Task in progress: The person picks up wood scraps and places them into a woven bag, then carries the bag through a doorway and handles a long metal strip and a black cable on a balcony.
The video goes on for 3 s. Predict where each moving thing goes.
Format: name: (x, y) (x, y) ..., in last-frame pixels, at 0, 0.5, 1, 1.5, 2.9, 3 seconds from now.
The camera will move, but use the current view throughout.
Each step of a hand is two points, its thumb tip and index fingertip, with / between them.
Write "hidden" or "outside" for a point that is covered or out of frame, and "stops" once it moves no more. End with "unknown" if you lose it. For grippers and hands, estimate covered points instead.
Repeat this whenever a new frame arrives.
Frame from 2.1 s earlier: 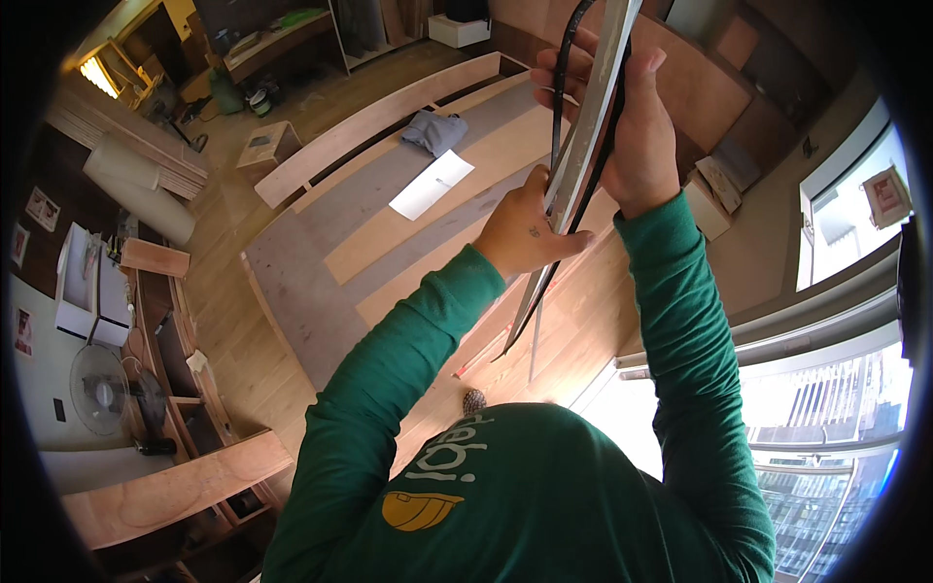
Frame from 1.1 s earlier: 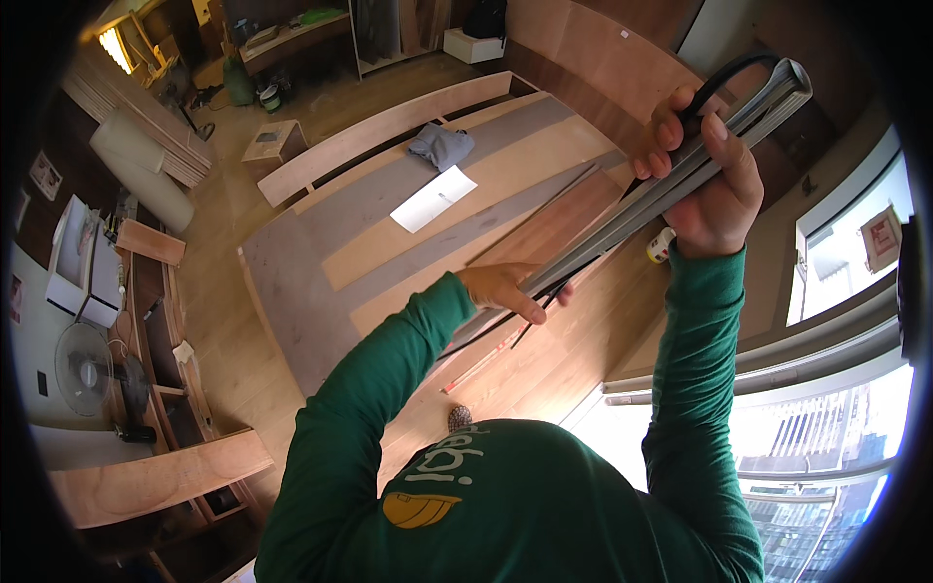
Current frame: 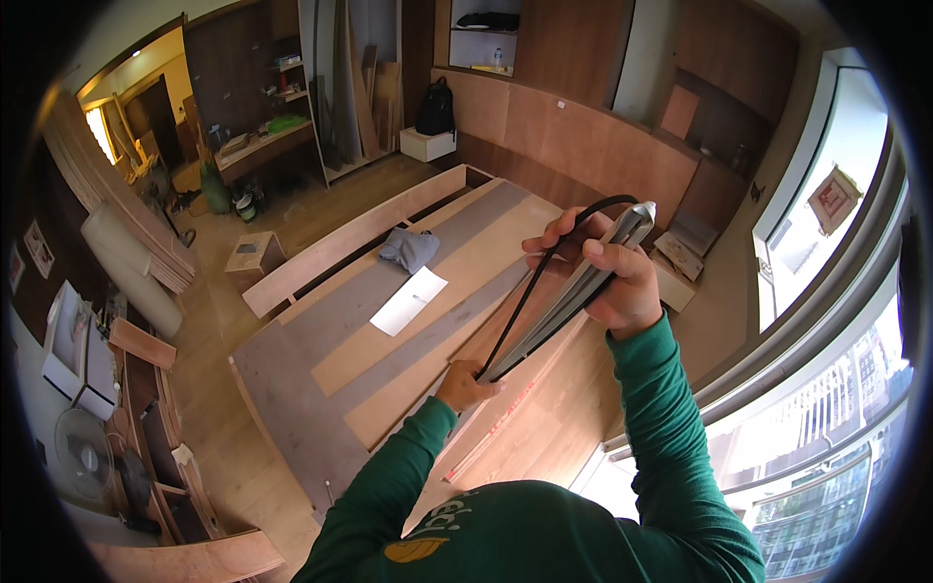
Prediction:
folded silver metal strip bundled with black cable: (561, 303) (558, 307) (556, 305) (558, 310) (517, 320) (505, 319)
left hand: (502, 387)/(492, 385) (503, 388)/(494, 376) (496, 390)/(486, 388) (495, 391)/(485, 391) (463, 408)/(457, 401) (456, 409)/(450, 402)
right hand: (599, 245)/(570, 225) (594, 243)/(569, 232) (644, 237)/(567, 230) (596, 252)/(576, 243) (597, 288)/(562, 260) (590, 304)/(561, 287)

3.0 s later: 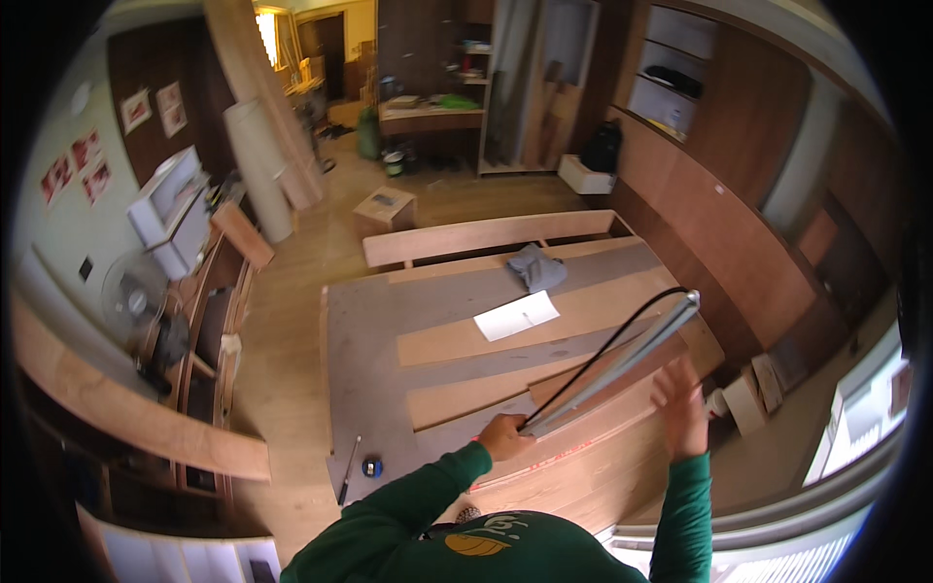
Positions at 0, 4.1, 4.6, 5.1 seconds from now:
folded silver metal strip bundled with black cable: (609, 375) (79, 385) (73, 350) (111, 264)
left hand: (528, 435)/(524, 426) (115, 403)/(115, 407) (117, 360)/(117, 363) (146, 272)/(147, 276)
right hand: (694, 393)/(673, 367) (36, 338)/(29, 287) (345, 499)/(362, 503) (230, 323)/(246, 311)

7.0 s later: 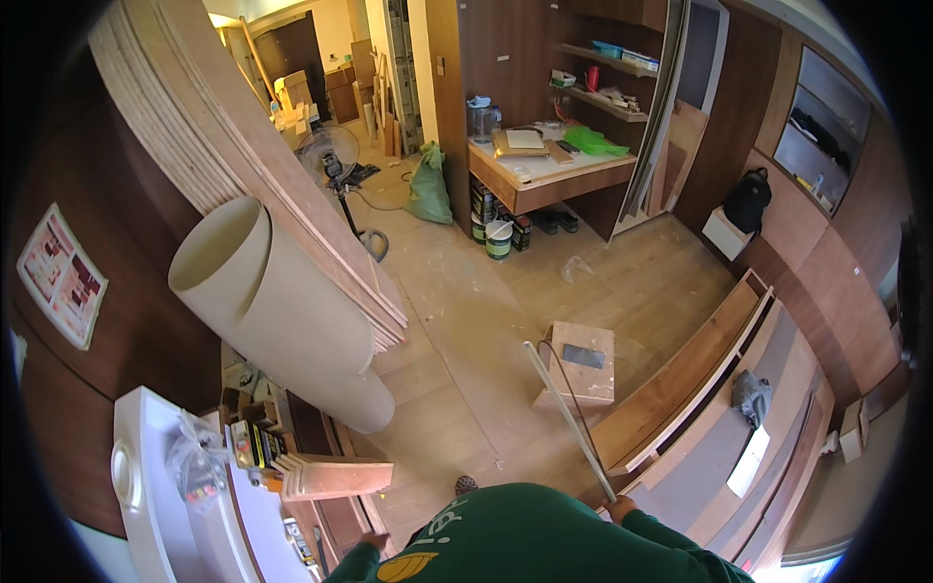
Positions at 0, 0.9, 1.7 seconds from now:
folded silver metal strip bundled with black cable: (573, 424) (523, 310) (480, 219)
left hand: (397, 536)/(386, 542) (394, 401)/(393, 411) (391, 250)/(390, 261)
right hand: (603, 501)/(612, 504) (567, 361)/(577, 370) (509, 252)/(519, 258)

